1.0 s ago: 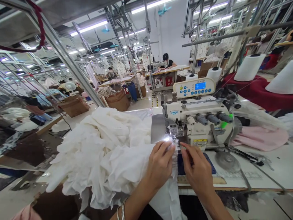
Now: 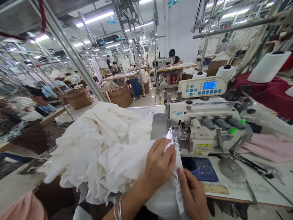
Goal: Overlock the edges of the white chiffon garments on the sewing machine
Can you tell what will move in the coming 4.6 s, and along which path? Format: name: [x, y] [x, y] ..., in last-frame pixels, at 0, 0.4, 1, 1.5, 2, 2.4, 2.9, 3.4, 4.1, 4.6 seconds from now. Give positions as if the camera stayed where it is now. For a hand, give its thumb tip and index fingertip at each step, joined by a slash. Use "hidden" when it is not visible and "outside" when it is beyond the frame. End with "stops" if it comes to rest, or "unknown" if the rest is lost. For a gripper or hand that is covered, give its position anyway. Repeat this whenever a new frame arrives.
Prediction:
white chiffon garment: [140, 166] [139, 164] [140, 160] [140, 155] [139, 153] [140, 154] [150, 160] [152, 162] [143, 160] [142, 157]
left hand: [173, 151]/[177, 149] [172, 148]/[176, 148] [171, 153]/[177, 152] [171, 147]/[175, 147] [170, 146]/[176, 146] [171, 147]/[176, 148] [141, 151]/[141, 143] [145, 123]/[151, 118] [168, 143]/[169, 146] [169, 141]/[169, 143]
right hand: [179, 171]/[178, 184] [177, 170]/[175, 178] [177, 173]/[173, 175] [176, 169]/[174, 176] [178, 170]/[178, 182] [178, 170]/[176, 180] [175, 171]/[169, 170] [168, 203]/[171, 189] [179, 171]/[179, 182] [178, 179]/[178, 181]

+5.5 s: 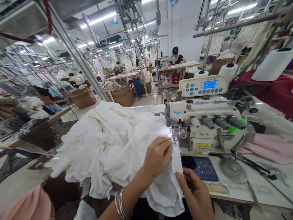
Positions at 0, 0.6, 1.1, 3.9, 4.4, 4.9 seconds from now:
white chiffon garment: [142, 153] [141, 151] [141, 150] [141, 158] [138, 161] [140, 156]
left hand: [171, 146]/[177, 146] [170, 142]/[176, 143] [170, 152]/[176, 152] [162, 145]/[172, 143] [171, 149]/[174, 148] [169, 148]/[175, 147]
right hand: [176, 174]/[175, 174] [176, 177]/[175, 182] [178, 180]/[178, 197] unknown

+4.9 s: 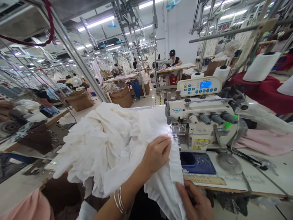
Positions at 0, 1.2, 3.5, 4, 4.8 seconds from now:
white chiffon garment: [143, 153] [145, 149] [152, 151] [150, 136] [155, 144]
left hand: [170, 143]/[175, 143] [170, 142]/[175, 143] [140, 108]/[135, 110] [175, 150]/[179, 147] [167, 135]/[165, 137]
right hand: [177, 186]/[176, 189] [177, 171]/[178, 181] unknown

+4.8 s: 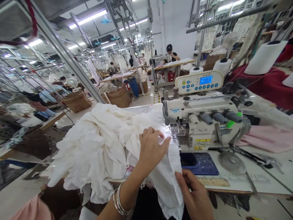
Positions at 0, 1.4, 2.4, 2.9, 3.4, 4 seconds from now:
white chiffon garment: [153, 147] [148, 140] [147, 137] [145, 136] [144, 134] [144, 130]
left hand: [165, 137]/[163, 139] [170, 146]/[175, 146] [173, 151]/[176, 149] [175, 152]/[177, 151] [175, 150]/[177, 147] [170, 141]/[174, 141]
right hand: [177, 174]/[175, 180] [178, 173]/[177, 175] [176, 171]/[175, 177] [176, 172]/[176, 177] [179, 167]/[179, 174] [178, 162]/[176, 166]

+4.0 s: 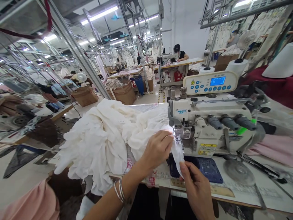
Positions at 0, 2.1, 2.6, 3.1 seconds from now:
white chiffon garment: [146, 130] [147, 164] [136, 194] outside
right hand: [180, 166]/[178, 169] [169, 184]/[160, 174] unknown

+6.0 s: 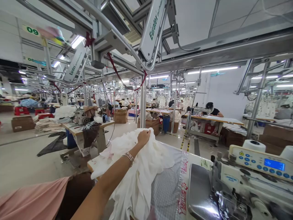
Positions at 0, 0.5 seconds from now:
pile of white chiffon garments: [135, 165] [126, 170]
left hand: [151, 134]/[148, 134] [136, 172]/[138, 167]

